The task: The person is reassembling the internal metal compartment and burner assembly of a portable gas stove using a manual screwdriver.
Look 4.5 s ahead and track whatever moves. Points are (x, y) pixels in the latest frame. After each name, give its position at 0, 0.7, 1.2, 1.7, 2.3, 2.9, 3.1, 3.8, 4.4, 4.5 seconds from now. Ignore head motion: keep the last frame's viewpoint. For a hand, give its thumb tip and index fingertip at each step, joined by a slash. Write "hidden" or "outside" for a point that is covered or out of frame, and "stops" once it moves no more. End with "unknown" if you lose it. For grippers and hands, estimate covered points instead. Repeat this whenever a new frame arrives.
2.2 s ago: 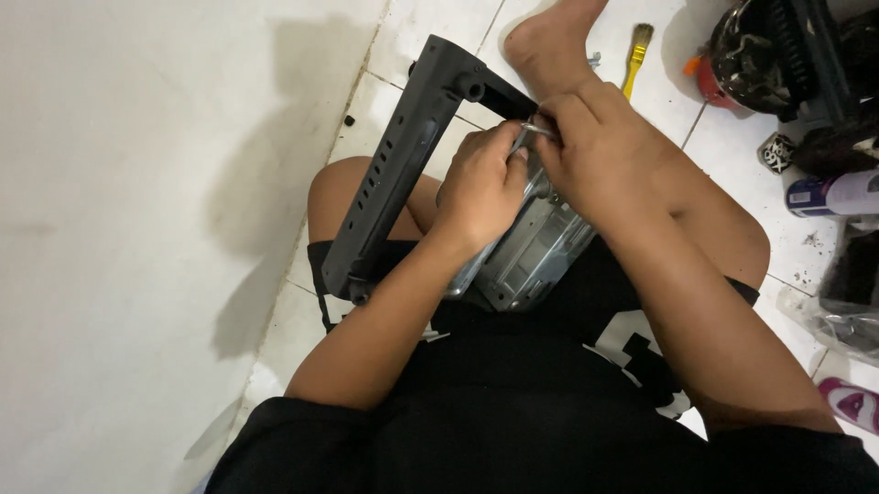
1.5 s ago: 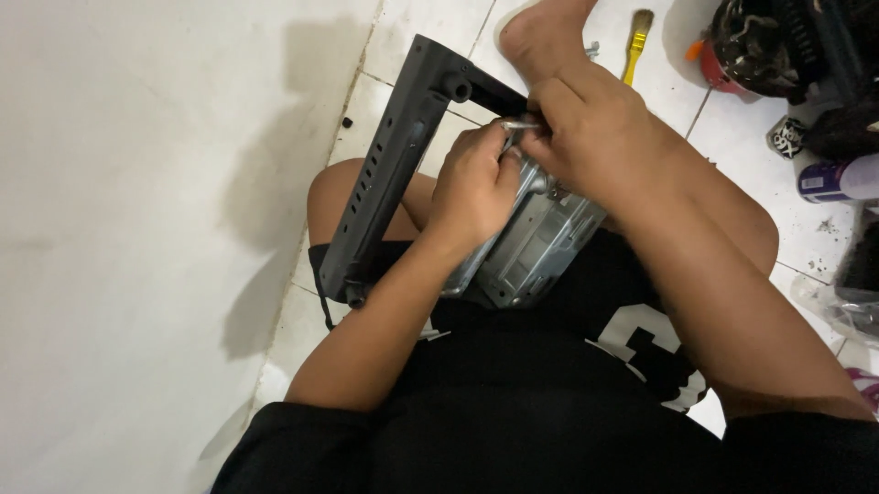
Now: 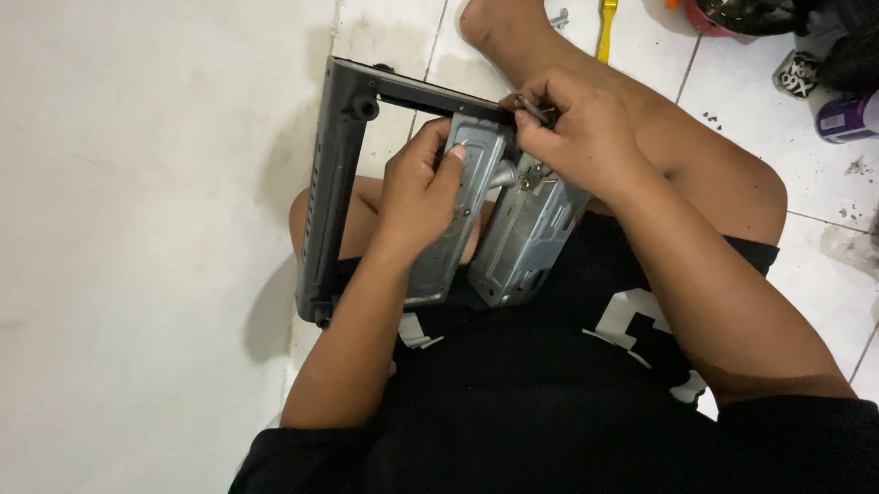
black-handled screwdriver: (543, 117) (548, 113) (566, 99) (600, 125) (584, 145) stops
left hand: (453, 154)/(465, 130) (456, 156)/(468, 136) (457, 156)/(467, 134) (454, 154)/(467, 134) (468, 158)/(473, 126) (494, 158)/(498, 151) (492, 156)/(494, 144) (486, 153)/(489, 138) (493, 142)/(491, 139) (494, 139)/(492, 135)
right hand: (525, 121)/(526, 107) (528, 116)/(526, 111) (542, 105)/(540, 100) (574, 130)/(573, 117) (563, 144)/(564, 130) stops

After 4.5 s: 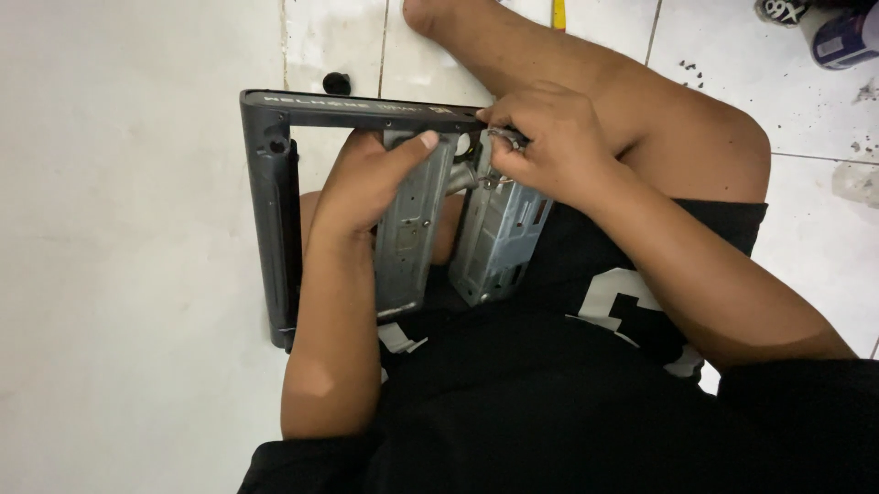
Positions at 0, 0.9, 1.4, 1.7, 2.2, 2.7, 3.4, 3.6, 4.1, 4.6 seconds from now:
portable gas stove body: (404, 218) (360, 223) (371, 227) (371, 231) (373, 230) (361, 236) (355, 242) stops
black-handled screwdriver: (512, 139) (501, 53) (529, 65) (528, 72) (529, 76) (489, 126) (403, 138) (399, 144) (390, 145) (384, 151)
left hand: (422, 144)/(426, 138) (326, 166)/(346, 169) (342, 167)/(366, 166) (347, 169)/(367, 175) (346, 162)/(368, 175) (347, 161)/(363, 180) (348, 160)/(362, 182) (351, 161)/(369, 182) (349, 166)/(370, 178) (348, 168)/(369, 179)
right hand: (499, 135)/(490, 117) (490, 59)/(489, 34) (514, 68)/(519, 47) (512, 73)/(519, 53) (516, 75)/(515, 57) (466, 123)/(455, 111) (396, 143)/(380, 132) (396, 147)/(377, 137) (395, 147)/(376, 136) (391, 153)/(379, 139)

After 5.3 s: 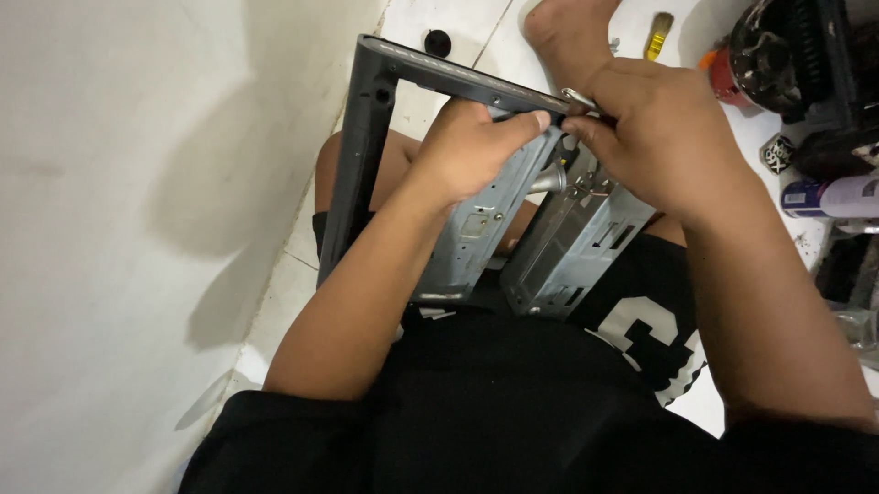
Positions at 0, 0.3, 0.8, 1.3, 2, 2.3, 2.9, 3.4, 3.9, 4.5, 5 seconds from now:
black-handled screwdriver: (593, 107) (610, 102) (652, 193) (669, 218) (646, 165) (644, 167) (640, 170) (633, 170) (610, 164) (614, 147) outside
left hand: (535, 122)/(530, 142) (532, 121)/(527, 139) (529, 112)/(508, 149) (528, 117)/(507, 149) (527, 118)/(518, 148) (527, 118)/(514, 153) (528, 123)/(503, 161) (526, 121)/(498, 161) (521, 119)/(501, 154) (524, 124)/(502, 160) (524, 114)/(499, 142)
right hand: (582, 128)/(585, 102) (573, 129)/(589, 115) (644, 242)/(646, 179) (663, 248)/(679, 232) (660, 188)/(715, 179) (657, 188)/(709, 179) (636, 191)/(685, 181) (625, 194)/(679, 143) (622, 187)/(662, 169) (616, 149)/(667, 143) outside

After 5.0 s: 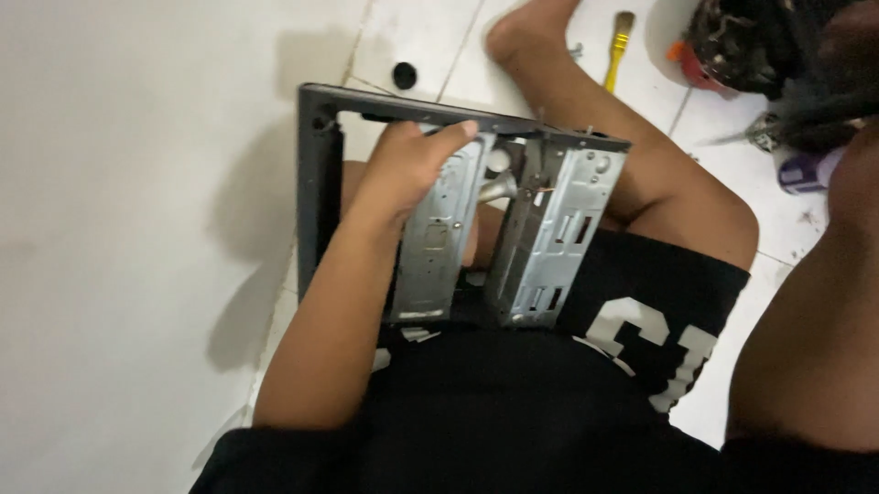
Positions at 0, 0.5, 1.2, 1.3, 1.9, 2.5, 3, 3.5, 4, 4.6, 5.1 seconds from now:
portable gas stove body: (446, 213) (442, 199) (463, 202) (466, 204) (473, 204) (443, 199) (429, 202) stops
black-handled screwdriver: (803, 123) hidden hidden hidden hidden (556, 123) (488, 110) (486, 111) (484, 112) (490, 97) (493, 94)
small metal screw: hidden hidden hidden hidden hidden (499, 127) (445, 116) hidden hidden hidden hidden
left hand: (462, 131)/(449, 160) (456, 152)/(453, 159) (452, 165)/(450, 152) (454, 167)/(451, 156) (442, 141)/(470, 156) (436, 151)/(446, 128) (442, 156)/(450, 132) (447, 161)/(449, 136) (444, 164)/(447, 139) stops
right hand: outside/(825, 52) (688, 163)/(686, 137) (760, 201)/(766, 187) (744, 188)/(750, 174) (728, 196)/(733, 194) (524, 141)/(522, 120) (467, 125)/(458, 106) (459, 132)/(447, 116) (462, 130)/(449, 117) (453, 125)/(451, 120) (462, 124)/(459, 118)

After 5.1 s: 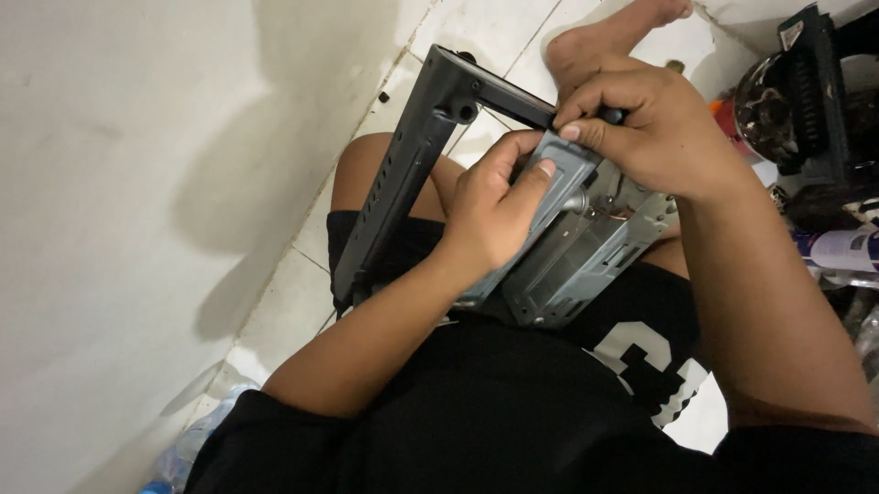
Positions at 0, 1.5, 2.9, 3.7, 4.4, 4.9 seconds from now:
black-handled screwdriver: (611, 115) (633, 109) (604, 212) (600, 215) (604, 209) (610, 201)
left hand: (542, 172)/(550, 151) (533, 170)/(543, 146) (560, 176)/(551, 157) stops
right hand: (566, 136)/(566, 129) (595, 131)/(587, 100) (611, 247)/(635, 229) (607, 248)/(629, 235) (610, 241)/(638, 220) (607, 229)/(640, 201)

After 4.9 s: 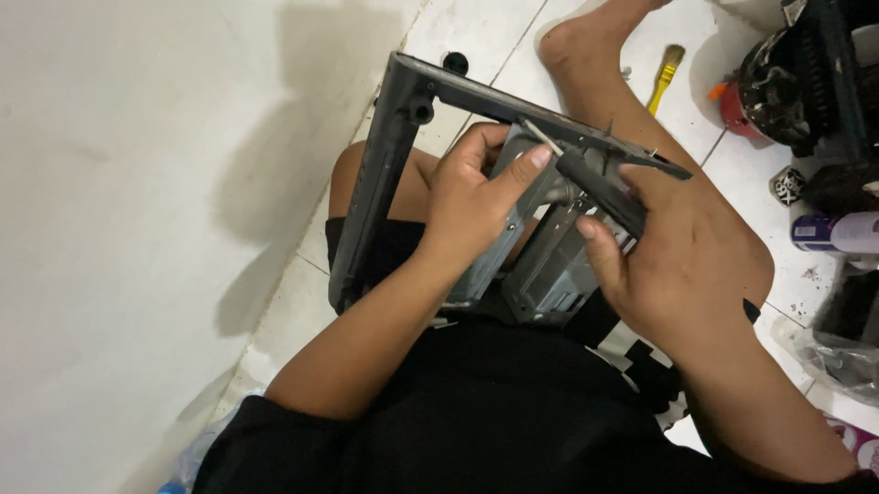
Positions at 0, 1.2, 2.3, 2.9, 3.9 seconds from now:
black-handled screwdriver: (595, 184) (593, 139) (593, 122) (610, 118) (685, 148)
left hand: (542, 159)/(532, 147) (542, 169)/(532, 141) (533, 171)/(528, 140) (528, 172)/(526, 141) (503, 166)/(514, 139)
right hand: (594, 213)/(626, 182) (592, 143)/(672, 169) (590, 125)/(626, 91) (648, 138)/(641, 73) (683, 168)/(724, 135)

